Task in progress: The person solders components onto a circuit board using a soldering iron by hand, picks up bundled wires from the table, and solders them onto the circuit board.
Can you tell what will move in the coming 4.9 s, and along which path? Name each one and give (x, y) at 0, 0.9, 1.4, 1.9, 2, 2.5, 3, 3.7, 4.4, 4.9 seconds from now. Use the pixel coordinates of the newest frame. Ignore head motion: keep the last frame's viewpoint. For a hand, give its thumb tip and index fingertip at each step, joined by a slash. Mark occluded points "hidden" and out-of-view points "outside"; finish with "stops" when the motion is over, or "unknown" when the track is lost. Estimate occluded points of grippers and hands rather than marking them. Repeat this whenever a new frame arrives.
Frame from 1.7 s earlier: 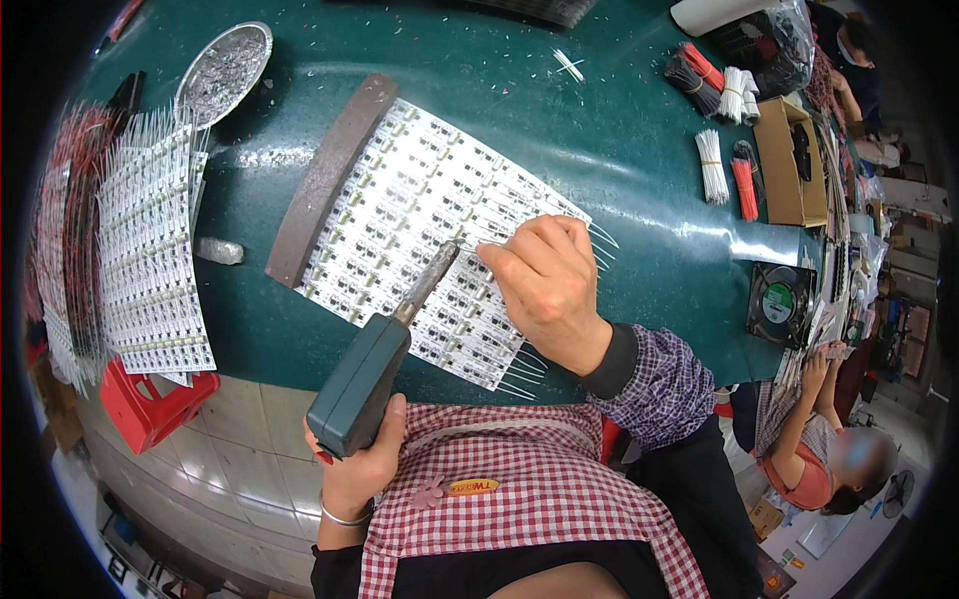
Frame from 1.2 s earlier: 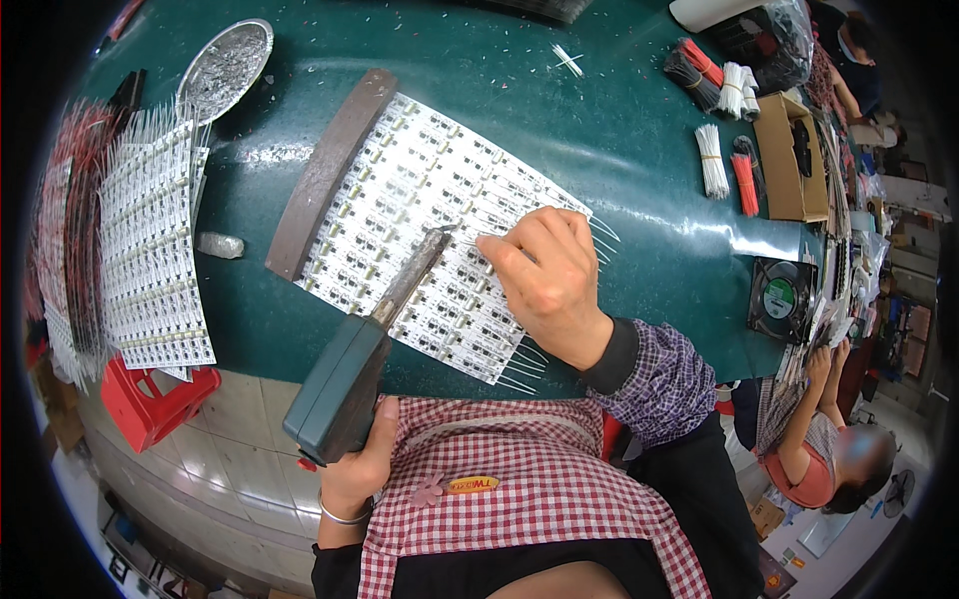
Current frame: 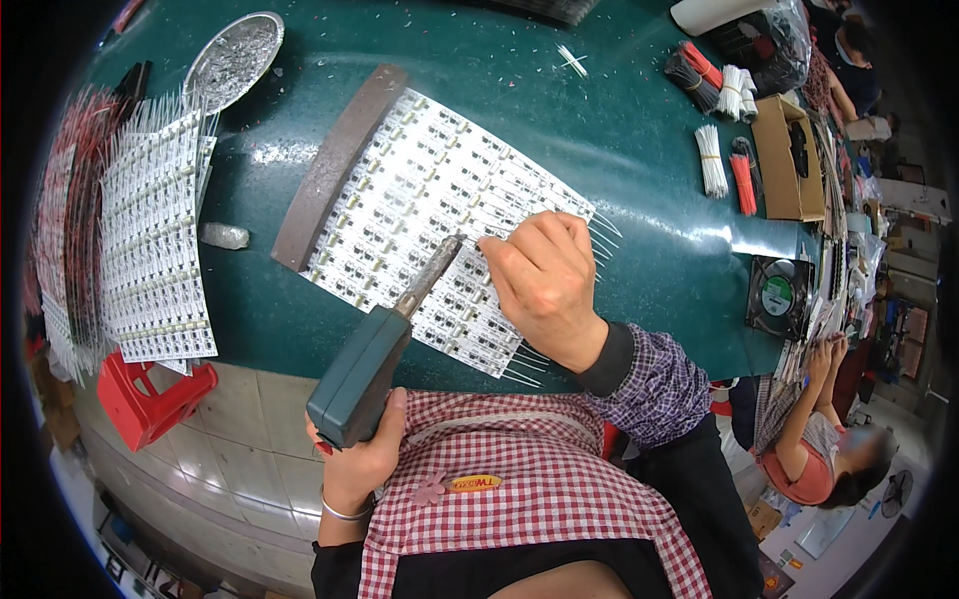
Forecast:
dark green soldering gun: (370, 356) (353, 369) (363, 364) (365, 363) (357, 367) (349, 369) (362, 370) (346, 378) (357, 379) (363, 374)
left hand: (398, 391)/(387, 384) (382, 407)/(364, 372) (394, 399)/(382, 385) (390, 401)/(376, 383) (385, 406)/(370, 379) (388, 406)/(374, 393) (392, 405)/(378, 391) (379, 414)/(360, 385) (390, 413)/(375, 396) (391, 411)/(377, 398)
right hand: (499, 252)/(492, 246) (507, 276)/(497, 260) (493, 260)/(486, 252) (488, 257)/(483, 252) (490, 256)/(484, 251) (519, 291)/(500, 266) (489, 269)/(478, 263) (496, 272)/(481, 263) (489, 278)/(475, 266) (487, 277)/(475, 268)

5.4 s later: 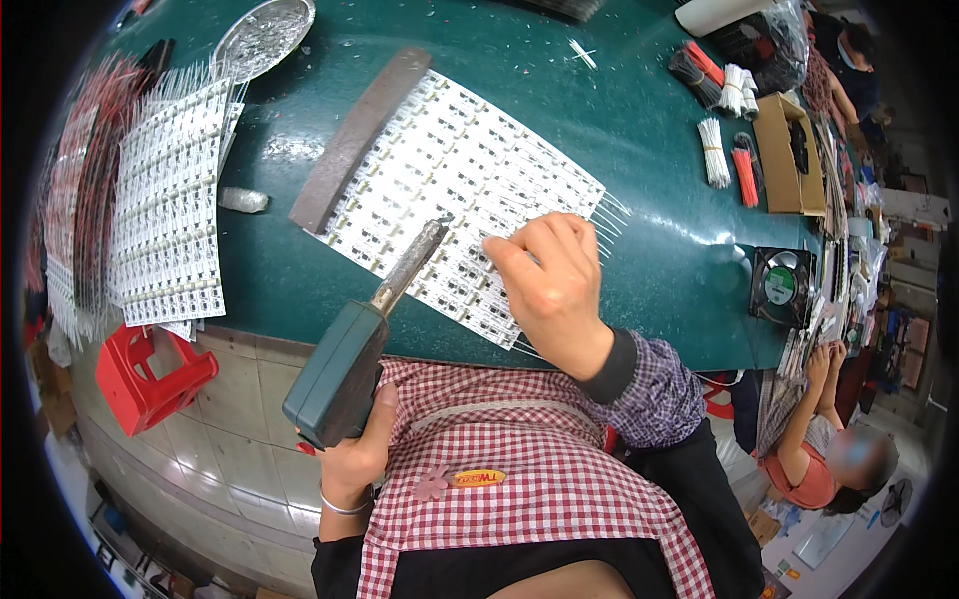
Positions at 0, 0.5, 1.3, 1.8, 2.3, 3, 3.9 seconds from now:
dark green soldering gun: (349, 353) (359, 355) (351, 362) (357, 360) (362, 360) (328, 351) (326, 324)
left hand: (381, 392)/(359, 354) (394, 391)/(381, 377) (383, 400)/(367, 374) (388, 398)/(372, 379) (390, 395)/(377, 382) (367, 389)/(337, 352) (368, 364)/(338, 325)
right hand: (510, 261)/(498, 247) (495, 259)/(484, 245) (490, 253)/(482, 244) (495, 268)/(480, 258) (490, 263)/(477, 254) (495, 253)/(490, 244) (574, 72)/(582, 75)

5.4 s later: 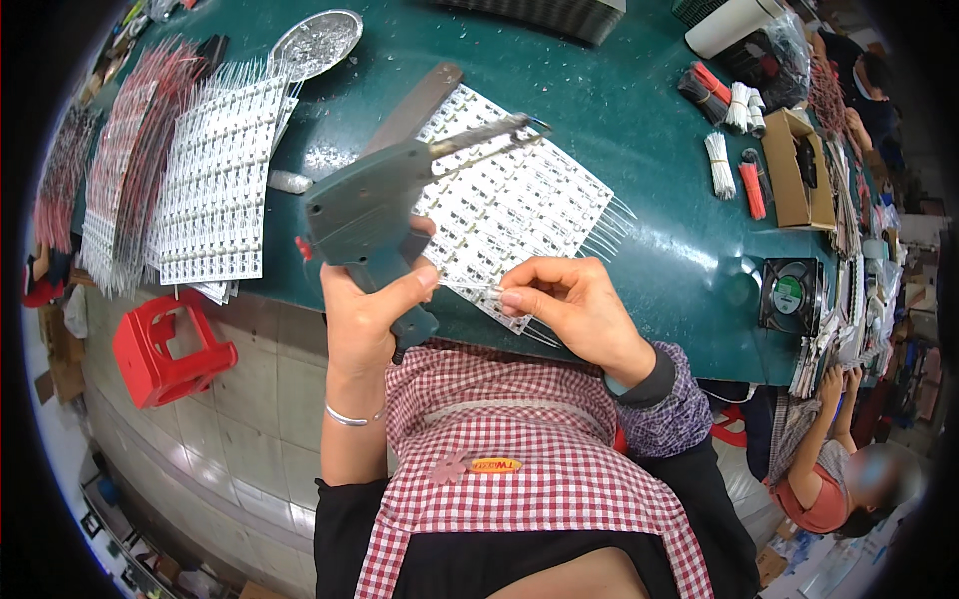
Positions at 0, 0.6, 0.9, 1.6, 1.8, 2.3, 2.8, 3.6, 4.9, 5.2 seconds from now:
dark green soldering gun: (382, 195) (450, 302) (472, 300) (359, 252) (344, 292) (363, 352) (380, 347) (364, 355) (359, 364) (360, 363)
small bunch of loose white wires: (502, 295) hidden hidden (479, 249) (498, 247) (477, 254) (477, 254) (494, 256) (485, 253) (472, 265)
left hand: (431, 272)/(411, 217) (461, 298)/(438, 267) (469, 294)/(457, 278) (416, 292)/(380, 254) (394, 333)/(357, 292) (395, 384)/(377, 360) (405, 377)/(390, 359) (393, 382)/(379, 365) (391, 391)/(375, 370) (390, 390)/(377, 373)
right hand: (502, 301)/(496, 299) (487, 253)/(463, 256) (484, 257)/(465, 255) (486, 261)/(479, 251) (507, 258)/(504, 247) (501, 267)/(491, 255) (503, 267)/(493, 255) (516, 279)/(507, 263) (504, 276)/(498, 260) (501, 287)/(491, 270)

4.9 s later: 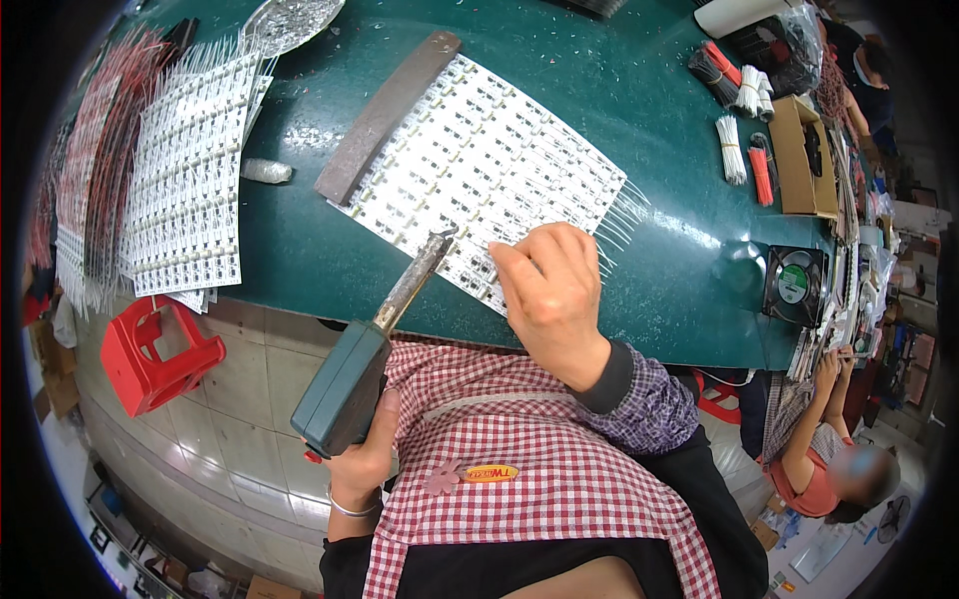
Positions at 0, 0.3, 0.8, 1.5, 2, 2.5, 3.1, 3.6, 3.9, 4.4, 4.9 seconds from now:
dark green soldering gun: (354, 370) (355, 369) (368, 367) (356, 376) (358, 375) (369, 372) (359, 379) (357, 385) (368, 380) (353, 389) (366, 380)
small bunch of loose white wires: (491, 247) (483, 264) (473, 256) (471, 262) (469, 267) (465, 263) (466, 261) (461, 271) stops
left hand: (391, 396)/(371, 375) (390, 397)/(374, 378) (398, 400)/(382, 384) (387, 406)/(365, 377) (391, 405)/(373, 388) (397, 403)/(382, 391) (385, 411)/(368, 387) (389, 412)/(372, 397) (394, 411)/(380, 405) (380, 417)/(363, 398) (394, 411)/(381, 400)

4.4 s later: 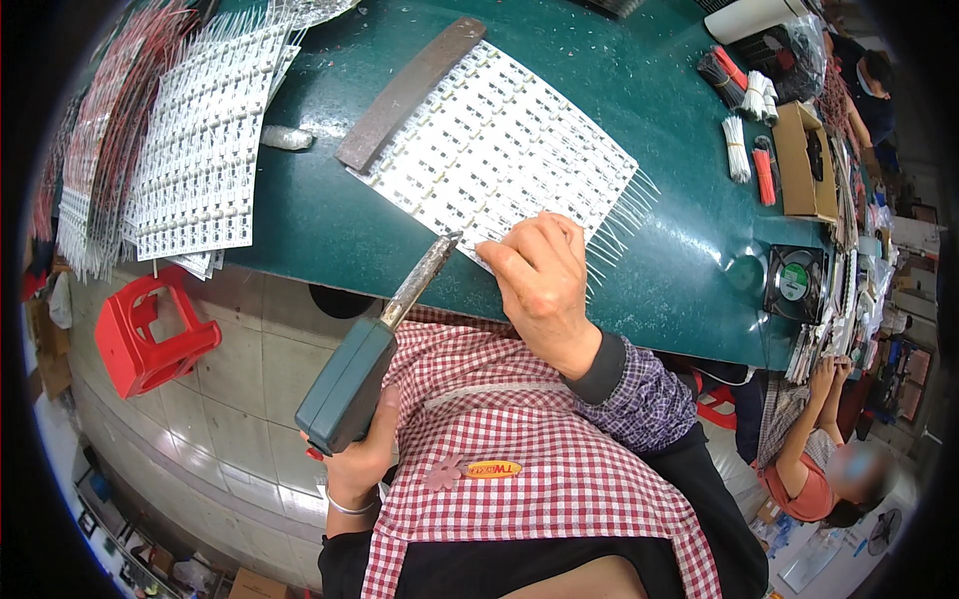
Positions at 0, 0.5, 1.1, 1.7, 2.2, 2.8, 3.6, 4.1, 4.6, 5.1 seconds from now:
dark green soldering gun: (358, 365) (373, 355) (358, 364) (371, 362) (344, 374) (330, 357) (335, 353) (306, 339) (357, 268) (375, 227)
small bunch of loose white wires: (475, 247) (476, 247) (477, 246) (474, 252) (473, 251) (442, 227) (436, 226) hidden hidden hidden
left hand: (385, 396)/(368, 374) (400, 388)/(388, 377) (392, 392)/(375, 378) (398, 393)/(383, 383) (378, 401)/(356, 376) (361, 384)/(336, 354) (366, 378)/(345, 359) (358, 363)/(329, 326) (397, 307)/(379, 274) (421, 282)/(391, 248)
right hand: (498, 259)/(489, 249) (496, 259)/(490, 249) (496, 259)/(490, 249) (493, 260)/(489, 254) (495, 260)/(488, 253) (458, 236)/(452, 229) (454, 233)/(447, 228) (471, 242)/(476, 235) (741, 157)/(744, 167) (736, 98)/(742, 106)

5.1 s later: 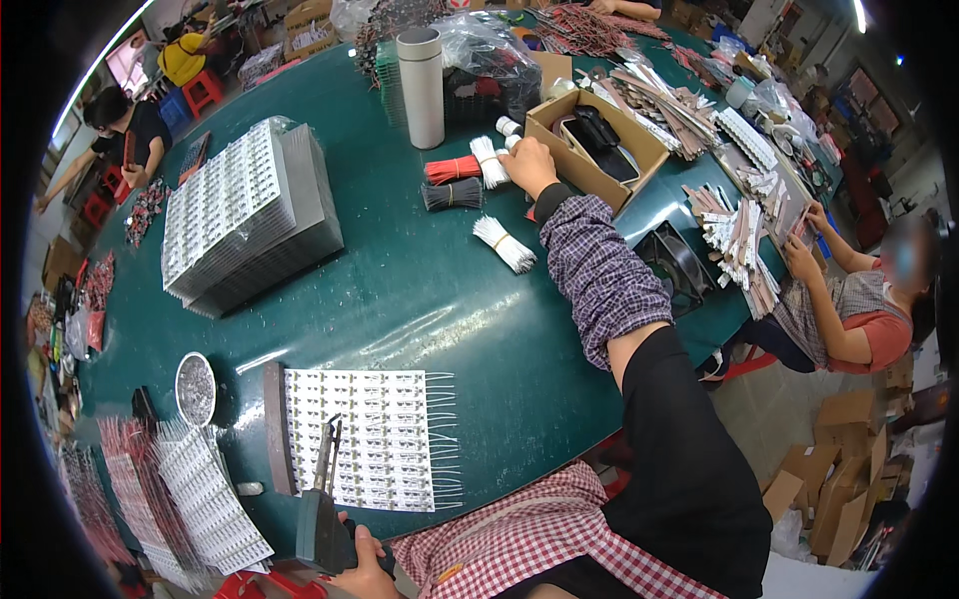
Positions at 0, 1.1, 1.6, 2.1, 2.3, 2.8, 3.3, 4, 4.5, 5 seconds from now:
dark green soldering gun: (319, 517) (324, 485) (311, 479) (301, 468) (293, 448) (331, 432) (342, 435) (251, 453) (229, 437) (228, 458)
short white wire bundle: (514, 144) (514, 144) (497, 149) (479, 155) (430, 219) (377, 433) (375, 449) (399, 446) (384, 283) (374, 293)
left hand: (361, 531)/(338, 519) (360, 500)/(332, 487) (354, 497)/(312, 479) (342, 484)/(308, 468) (337, 464)/(311, 450) (377, 449)/(356, 436) (380, 459)/(360, 444) (285, 459)/(270, 456) (255, 443)/(245, 445) (258, 462)/(247, 462)
right hand: (499, 159)/(512, 156) (485, 196)/(488, 169) (501, 147)/(508, 144) (483, 156)/(480, 142) (445, 215)/(419, 207) (366, 456)/(354, 438) (364, 474)/(354, 464) (394, 474)/(393, 465) (379, 294)/(383, 274) (368, 325)/(369, 274)

